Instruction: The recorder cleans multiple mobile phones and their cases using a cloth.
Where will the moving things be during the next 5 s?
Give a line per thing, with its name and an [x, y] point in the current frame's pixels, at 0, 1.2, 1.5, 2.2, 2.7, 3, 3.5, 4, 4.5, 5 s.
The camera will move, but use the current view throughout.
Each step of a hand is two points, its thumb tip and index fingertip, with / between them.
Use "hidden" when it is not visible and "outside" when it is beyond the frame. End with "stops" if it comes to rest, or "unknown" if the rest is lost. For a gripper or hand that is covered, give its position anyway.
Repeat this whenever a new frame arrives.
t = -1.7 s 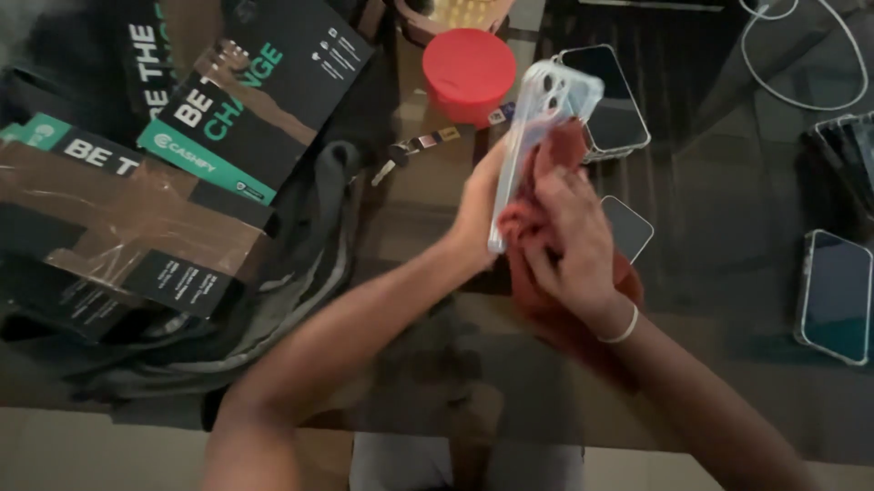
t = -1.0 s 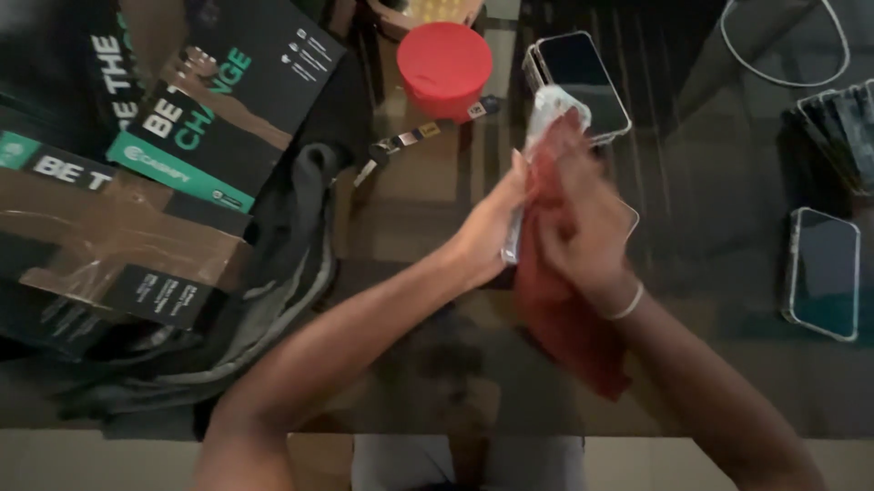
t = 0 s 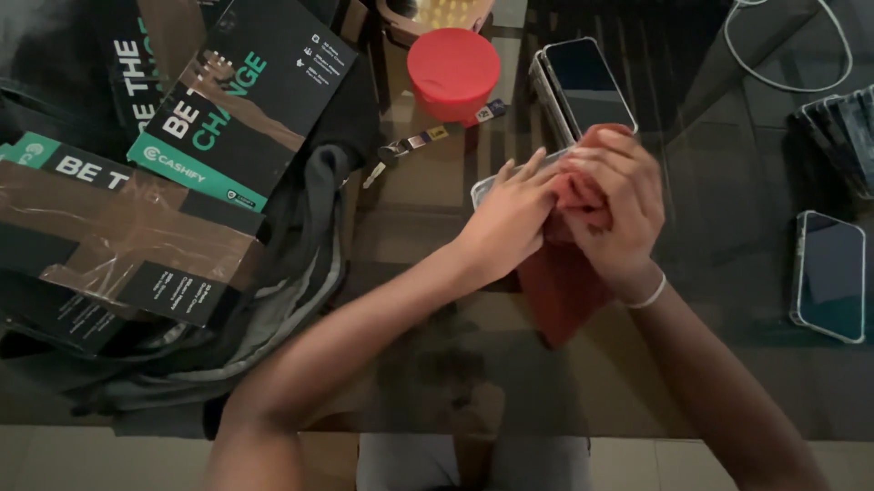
red cloth: [567, 259] [532, 290] [565, 285] [699, 183] [738, 157] stops
clear phone case: [512, 184] [555, 139] [571, 169] [498, 142] [509, 148] [499, 145] [496, 143] [497, 136] [506, 138] [515, 154]
white iPhone: [626, 215] [626, 215] [626, 215] [626, 215] [563, 237] [528, 207] [557, 192] [496, 139] [482, 141] [480, 153]
left hand: [534, 224]/[565, 184] [508, 143]/[579, 136] [563, 196]/[585, 173] [469, 129]/[505, 111] [483, 134]/[527, 133] [482, 141]/[503, 118] [482, 136]/[513, 130] [488, 157]/[504, 163] [494, 140]/[507, 126] [480, 130]/[498, 127]
right hand: [551, 191]/[571, 163] [542, 202]/[572, 162] [590, 161]/[600, 137] [751, 107]/[782, 75] [571, 226]/[616, 190] [520, 244]/[549, 189] [595, 184]/[588, 154] [497, 173]/[536, 109] [501, 194]/[525, 128] [510, 216]/[547, 129]

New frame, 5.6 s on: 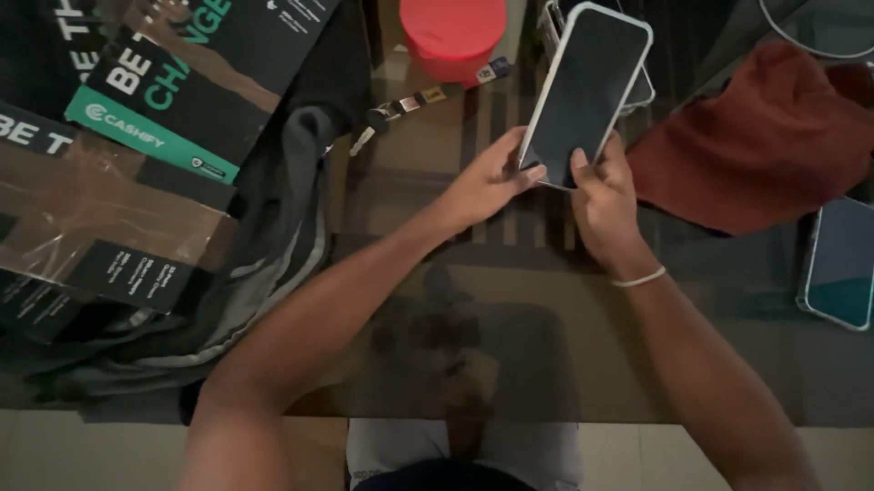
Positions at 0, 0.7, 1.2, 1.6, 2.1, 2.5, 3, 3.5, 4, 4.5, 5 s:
clear phone case: [584, 95] [531, 129] [538, 127] [529, 138] [551, 155] [545, 148] [550, 146] [562, 128] [610, 123] [564, 125] [618, 54]
white iPhone: [584, 95] [531, 129] [538, 127] [529, 138] [551, 155] [545, 148] [550, 146] [562, 128] [610, 123] [567, 125] [621, 53]
left hand: [543, 171]/[551, 136] [514, 132]/[503, 105] [485, 107]/[490, 93] [481, 116]/[489, 106] [500, 116]/[505, 77] [490, 105]/[512, 117] [484, 107]/[512, 119] [544, 121]/[554, 117] [574, 148]/[561, 74] [538, 146]/[550, 119] [526, 134]/[549, 113]
right hand: [579, 151]/[577, 123] [577, 154]/[580, 121] [593, 153]/[590, 135] [528, 199]/[575, 109] [602, 172]/[536, 164] [577, 163]/[557, 148] [580, 142]/[579, 118] [539, 185]/[585, 103] [592, 152]/[591, 108] [556, 154]/[598, 99] [599, 93]/[659, 26]

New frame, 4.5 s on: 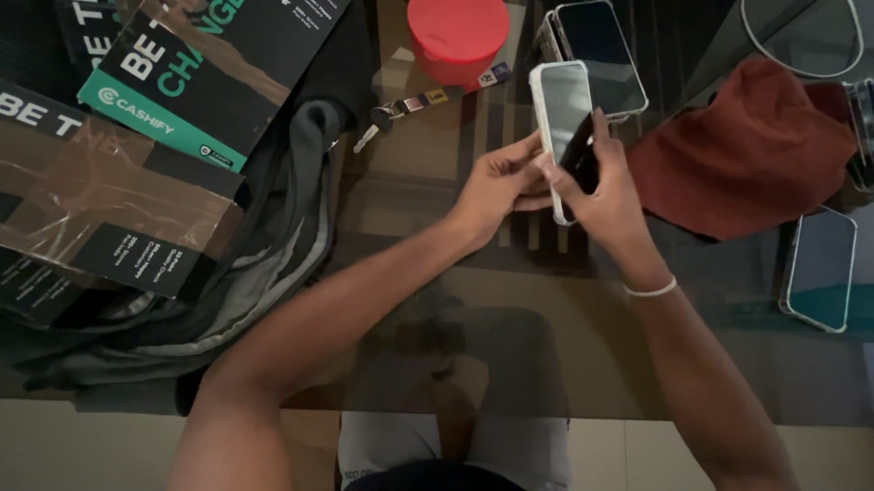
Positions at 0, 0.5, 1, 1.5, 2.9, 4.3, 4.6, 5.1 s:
red cloth: [744, 150] [744, 150] [744, 150] [744, 150] [744, 150] [744, 150] [744, 150] [696, 118]
clear phone case: [567, 136] [618, 69] [590, 45] [596, 50] stops
white iPhone: [569, 136] [621, 69] [590, 45] [596, 50] stops
black iPhone: [819, 270] [819, 270] [819, 270] [819, 270] [837, 254] [538, 159] [537, 155] [529, 153]
clear phone case: [819, 270] [819, 270] [819, 270] [819, 270] [834, 253] [538, 159] [537, 155] [529, 153]
left hand: [540, 155]/[551, 129] [528, 143]/[550, 124] [539, 164]/[561, 156] [542, 171]/[564, 166] [540, 175]/[560, 175] [487, 123]/[517, 120] [524, 155]/[533, 149] [497, 123]/[532, 133]
right hand: [558, 164]/[599, 112] [600, 106]/[658, 44] [571, 84]/[628, 8] [575, 124]/[663, 41] [800, 249]/[858, 231] [550, 162]/[545, 146] [579, 145]/[572, 143] [717, 129]/[717, 94]

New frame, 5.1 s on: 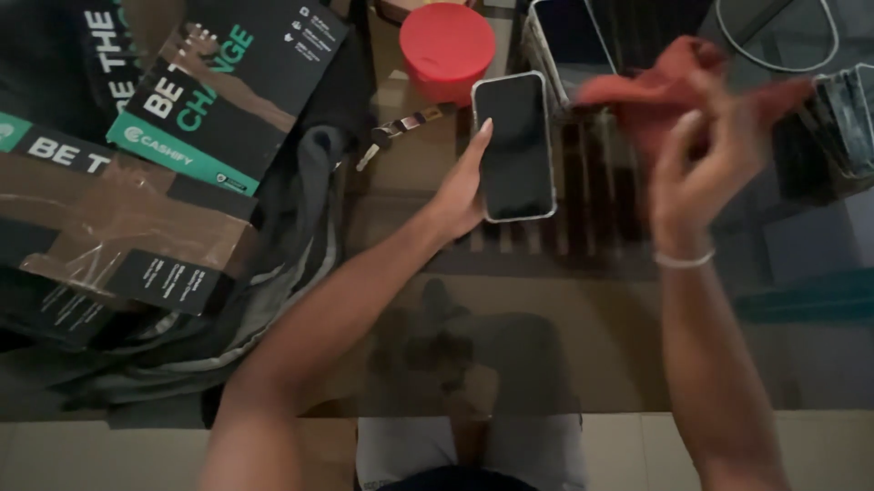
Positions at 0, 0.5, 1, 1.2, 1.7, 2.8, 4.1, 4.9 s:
red cloth: [676, 102] [584, 142] [609, 150] [563, 156] [662, 177] [602, 185] [653, 188] [755, 198]
black iPhone: [515, 147] [497, 152] [517, 187] [493, 96] [566, 190] [510, 137] [550, 183] [519, 129]
clear phone case: [515, 147] [494, 152] [514, 188] [492, 91] [561, 191] [511, 140] [551, 187] [519, 130]
left hand: [486, 124]/[522, 131] [484, 131]/[526, 124] [508, 153]/[548, 157] [466, 141]/[512, 135] [579, 230]/[585, 177] [481, 125]/[530, 129] [551, 182]/[565, 146] [478, 112]/[503, 101]
right hand: [698, 111]/[694, 78] [523, 169]/[517, 128] [537, 153]/[542, 104] [484, 196]/[474, 146] [604, 120]/[590, 142] [495, 218]/[503, 205] [579, 142]/[588, 138] [613, 113]/[605, 97]

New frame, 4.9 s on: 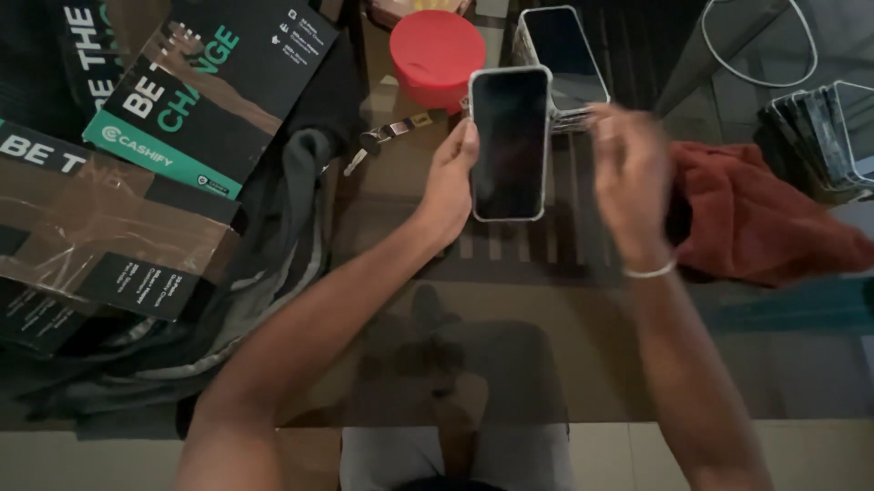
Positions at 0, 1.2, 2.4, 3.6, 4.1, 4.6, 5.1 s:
red cloth: [751, 218] [751, 218] [751, 218] [777, 228] [606, 174] [617, 190] [642, 201]
black iPhone: [509, 143] [521, 170] [498, 201] [503, 153] [505, 171] [507, 171] [532, 184]
clear phone case: [509, 143] [525, 160] [487, 130] [440, 182] stops
left hand: [469, 125]/[494, 114] [501, 155]/[525, 140] [468, 100]/[484, 107] [474, 128]/[531, 134] [493, 147]/[527, 150] [477, 144]/[526, 150] [537, 216]/[545, 169]
right hand: [603, 129]/[595, 112] [539, 161]/[540, 155] [514, 193]/[514, 181] [708, 153]/[749, 132] [530, 154]/[522, 119] [519, 158]/[522, 136] [561, 144]/[567, 121]

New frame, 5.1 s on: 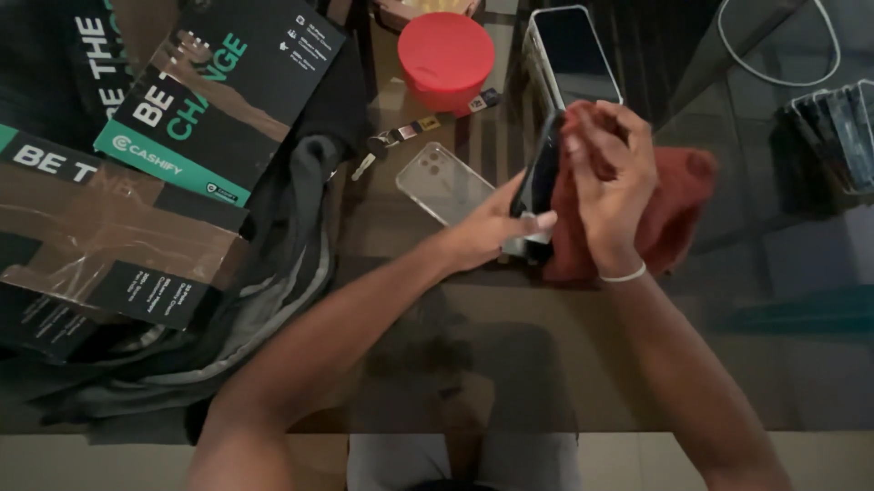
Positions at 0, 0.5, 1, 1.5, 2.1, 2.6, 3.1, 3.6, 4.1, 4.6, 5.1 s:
red cloth: [655, 205] [677, 170] [645, 200] [588, 217] [607, 218] [618, 200] [656, 192] [610, 197] [591, 219] [608, 232] [617, 222]
black iPhone: [541, 184] [558, 200] [571, 211] [551, 163] [521, 174] [520, 179] [498, 190] [505, 120] [536, 174] [499, 192] [537, 219]
left hand: [546, 217]/[554, 168] [545, 239]/[564, 171] [546, 242]/[590, 170] [549, 197]/[535, 142] [495, 154]/[545, 149] [514, 159]/[558, 164] [484, 153]/[521, 160] [466, 145]/[508, 143] [545, 184]/[523, 144] [494, 174]/[532, 176] [551, 185]/[571, 205]
right hand: [571, 144]/[577, 120] [574, 160]/[566, 156] [622, 168]/[615, 158] [630, 142]/[604, 123] [543, 163]/[553, 107] [552, 154]/[561, 101] [531, 168]/[542, 109] [481, 229]/[476, 169] [608, 146]/[580, 115] [524, 194]/[537, 126] [606, 136]/[597, 127]

